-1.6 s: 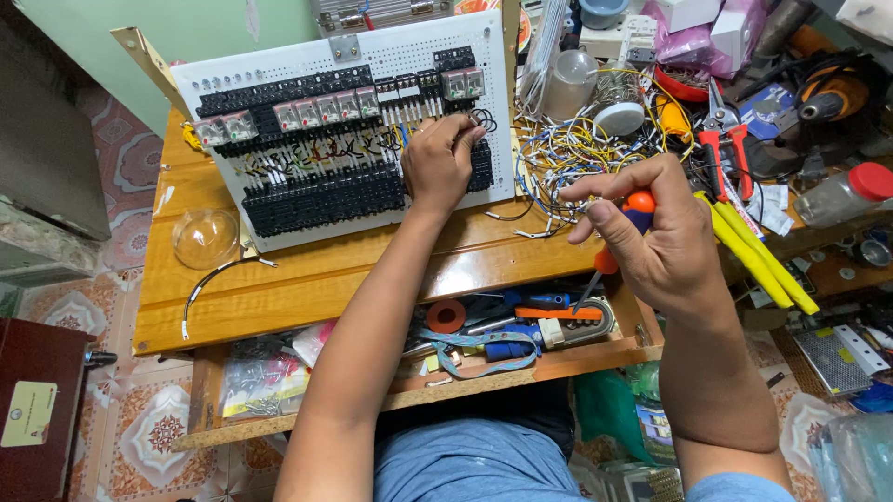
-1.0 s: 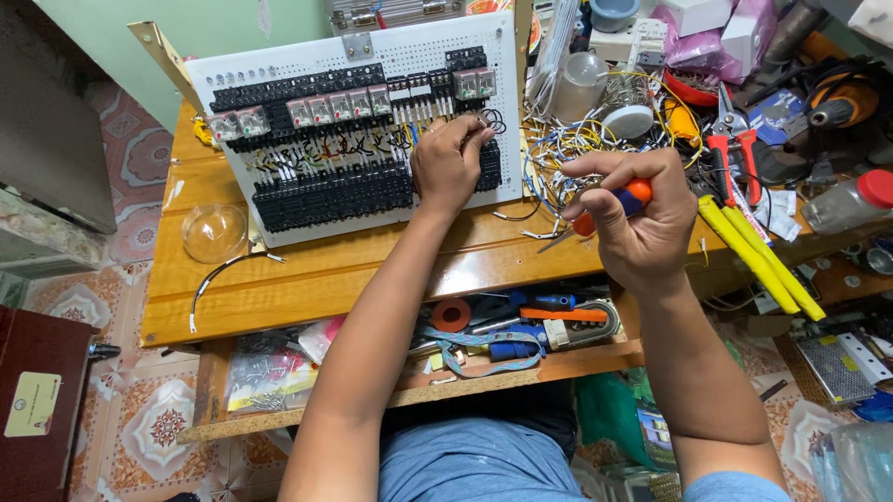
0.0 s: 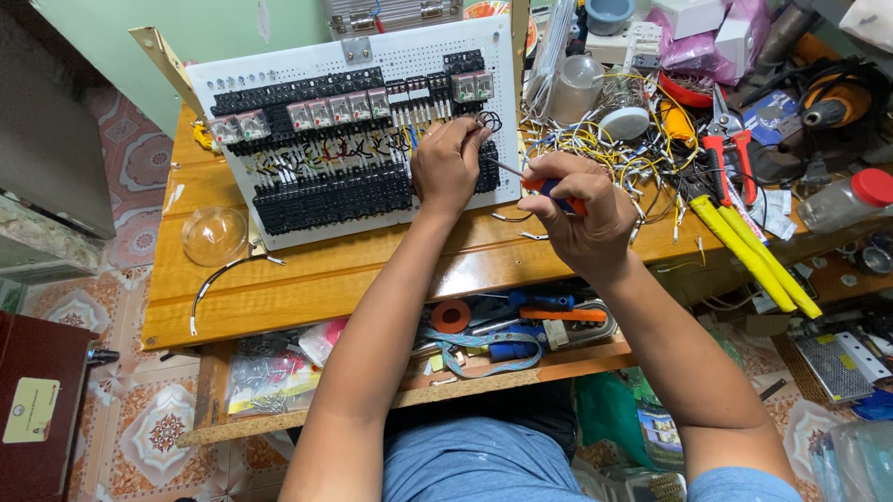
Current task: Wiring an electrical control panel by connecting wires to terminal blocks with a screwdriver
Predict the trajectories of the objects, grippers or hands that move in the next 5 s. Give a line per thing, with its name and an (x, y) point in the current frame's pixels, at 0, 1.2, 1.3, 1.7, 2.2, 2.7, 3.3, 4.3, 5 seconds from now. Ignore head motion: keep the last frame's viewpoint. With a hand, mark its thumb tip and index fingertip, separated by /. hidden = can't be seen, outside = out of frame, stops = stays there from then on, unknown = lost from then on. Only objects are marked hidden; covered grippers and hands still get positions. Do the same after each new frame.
orange and blue screwdriver: (547, 187) (523, 178) (521, 178) (520, 178) (521, 185) (524, 183) (515, 178) (509, 188) (581, 168)
right hand: (520, 199)/(551, 195) (520, 187)/(511, 185) (515, 184)/(515, 188) (514, 186)/(515, 189) (516, 202)/(507, 199) (511, 190)/(503, 189) (519, 198)/(514, 192) (503, 200)/(514, 187) (598, 157)/(608, 154)

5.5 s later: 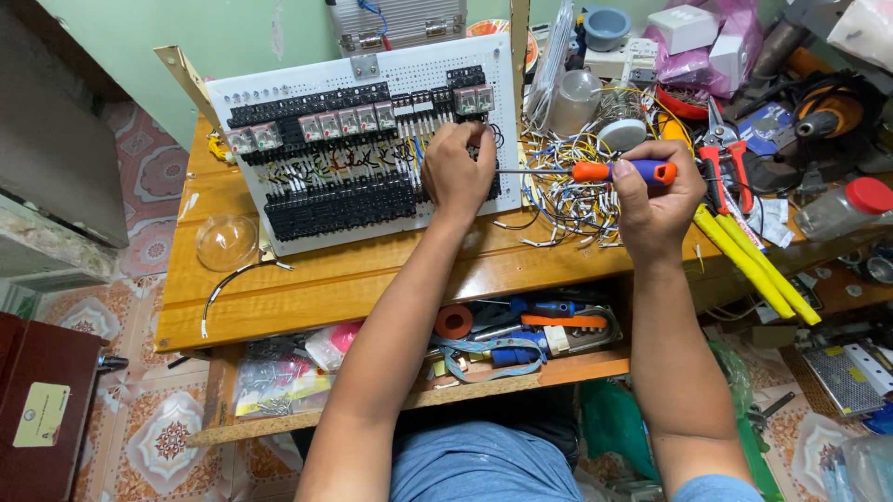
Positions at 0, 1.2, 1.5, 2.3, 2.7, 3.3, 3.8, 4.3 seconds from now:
orange and blue screwdriver: (600, 172) (550, 132) (540, 127) (519, 117) (519, 118) (517, 119) (516, 119) (509, 125)
right hand: (621, 160)/(630, 159) (548, 133)/(563, 123) (534, 129)/(551, 115) (506, 120)/(534, 110) (508, 118)/(534, 111) (508, 121)/(534, 113) (506, 122)/(535, 112) (489, 139)/(518, 116)

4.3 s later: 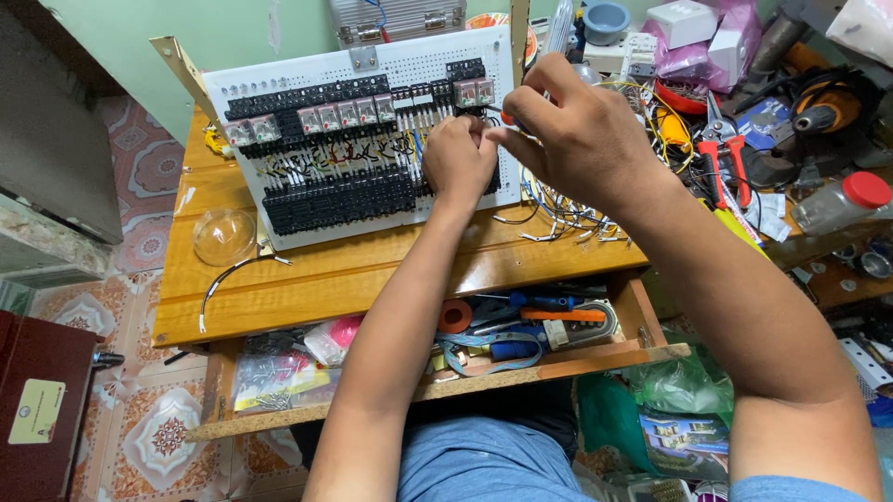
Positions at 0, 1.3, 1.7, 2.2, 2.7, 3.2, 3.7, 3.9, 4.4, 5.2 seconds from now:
orange and blue screwdriver: (511, 117) (518, 112) (519, 111) (518, 114) (515, 111) (515, 115) (515, 122) (544, 109) (524, 125) (581, 102)
right hand: (490, 131)/(519, 107) (508, 113)/(532, 99) (525, 121)/(526, 85) (495, 118)/(532, 97) (521, 114)/(518, 85) (492, 117)/(521, 86) (503, 123)/(514, 97) (521, 98)/(539, 78) (508, 133)/(508, 124) (556, 115)/(557, 105)

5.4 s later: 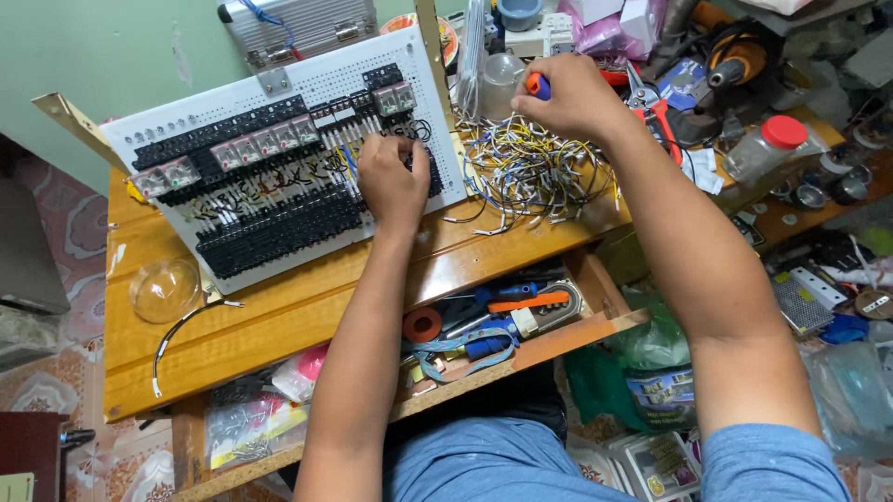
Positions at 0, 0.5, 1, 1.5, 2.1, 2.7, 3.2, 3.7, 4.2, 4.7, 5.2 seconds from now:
orange and blue screwdriver: (537, 86) (530, 164) (545, 126) (593, 102) (529, 106) (538, 132) (527, 176) (531, 169) (538, 167) (539, 164) (559, 118)
tangled pile of yellow, black and white wires: (530, 167) (513, 168) (520, 173) (524, 170) (524, 170) (517, 169) (508, 168) (515, 166) (516, 169) (517, 169) (526, 168)
left hand: (415, 141)/(411, 151) (423, 185)/(423, 189) (436, 221)/(431, 225) (433, 222)/(429, 228) (431, 225)/(427, 213) (437, 229)/(434, 231) (433, 230)/(430, 227) (433, 230)/(431, 227) stops
right hand: (514, 102)/(521, 107) (534, 182)/(528, 174) (539, 139)/(540, 133) (557, 85)/(561, 77) (511, 125)/(509, 112) (526, 156)/(532, 136) (526, 196)/(527, 190) (530, 183)/(528, 175) (540, 182)/(546, 171) (549, 177)/(540, 174) (542, 137)/(544, 145)

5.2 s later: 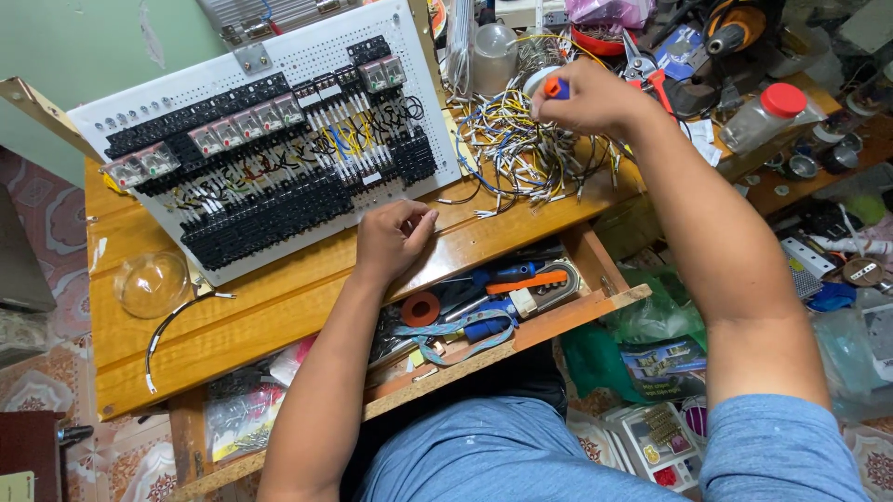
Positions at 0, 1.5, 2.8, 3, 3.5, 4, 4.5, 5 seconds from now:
orange and blue screwdriver: (557, 91) (515, 144) (463, 171) (476, 172) (456, 203) (465, 195) (464, 188) (461, 187)
short black wire with white ends: hidden hidden (417, 180) (419, 177) (425, 204) (429, 211) (425, 200) (421, 196)
tangled pile of yellow, black and white wires: (523, 145) (505, 141) (512, 148) stops
left hand: (434, 214)/(430, 216) (429, 213)/(427, 211) (414, 201)/(426, 192) (400, 193)/(411, 190) (423, 205)/(422, 188) (433, 216)/(429, 204) (429, 208)/(424, 213) (422, 200)/(431, 198)
right hand: (539, 111)/(541, 120) (522, 160)/(512, 152) (421, 171)/(415, 157) (433, 174)/(429, 161) (433, 216)/(432, 217) (425, 211)/(442, 226) (422, 180)/(441, 199) (421, 181)/(437, 200)

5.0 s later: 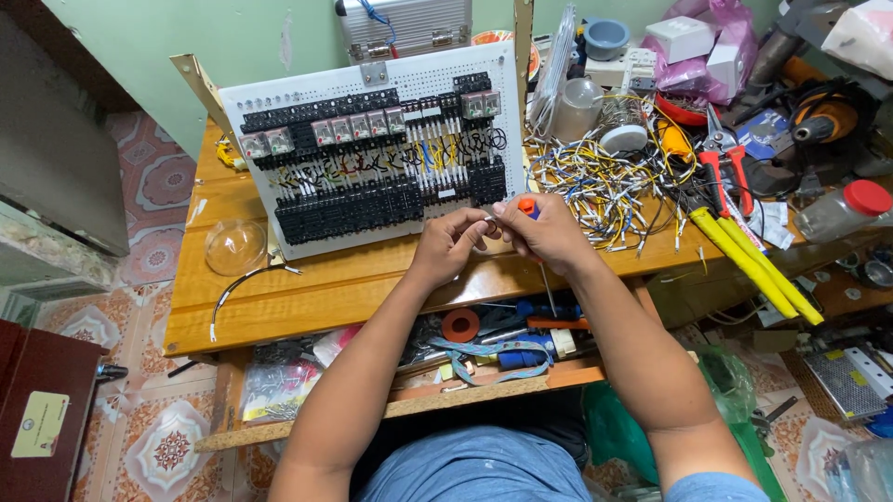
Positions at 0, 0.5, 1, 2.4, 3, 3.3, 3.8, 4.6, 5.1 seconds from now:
orange and blue screwdriver: (530, 216) (533, 215) (527, 217) (528, 217) (532, 214) (528, 218) (521, 243) (513, 229) (512, 224)
short black wire with white ends: (490, 218) (489, 217) (489, 232) (489, 230) (485, 220) (479, 212) (476, 214) (474, 213) (475, 207)
left hand: (489, 221)/(498, 221) (485, 219)/(496, 216) (487, 225)/(496, 235) (487, 231)/(487, 221) (489, 222)/(488, 216) (475, 208)/(474, 211) (475, 207)/(473, 200) (480, 209)/(477, 207) (479, 207)/(476, 200)
right hand: (494, 203)/(504, 224) (498, 208)/(498, 216) (496, 219)/(494, 216) (498, 216)/(496, 215) (495, 214)/(497, 208) (491, 208)/(491, 216) (481, 226)/(483, 232) (485, 231)/(487, 224) (478, 229)/(484, 225)

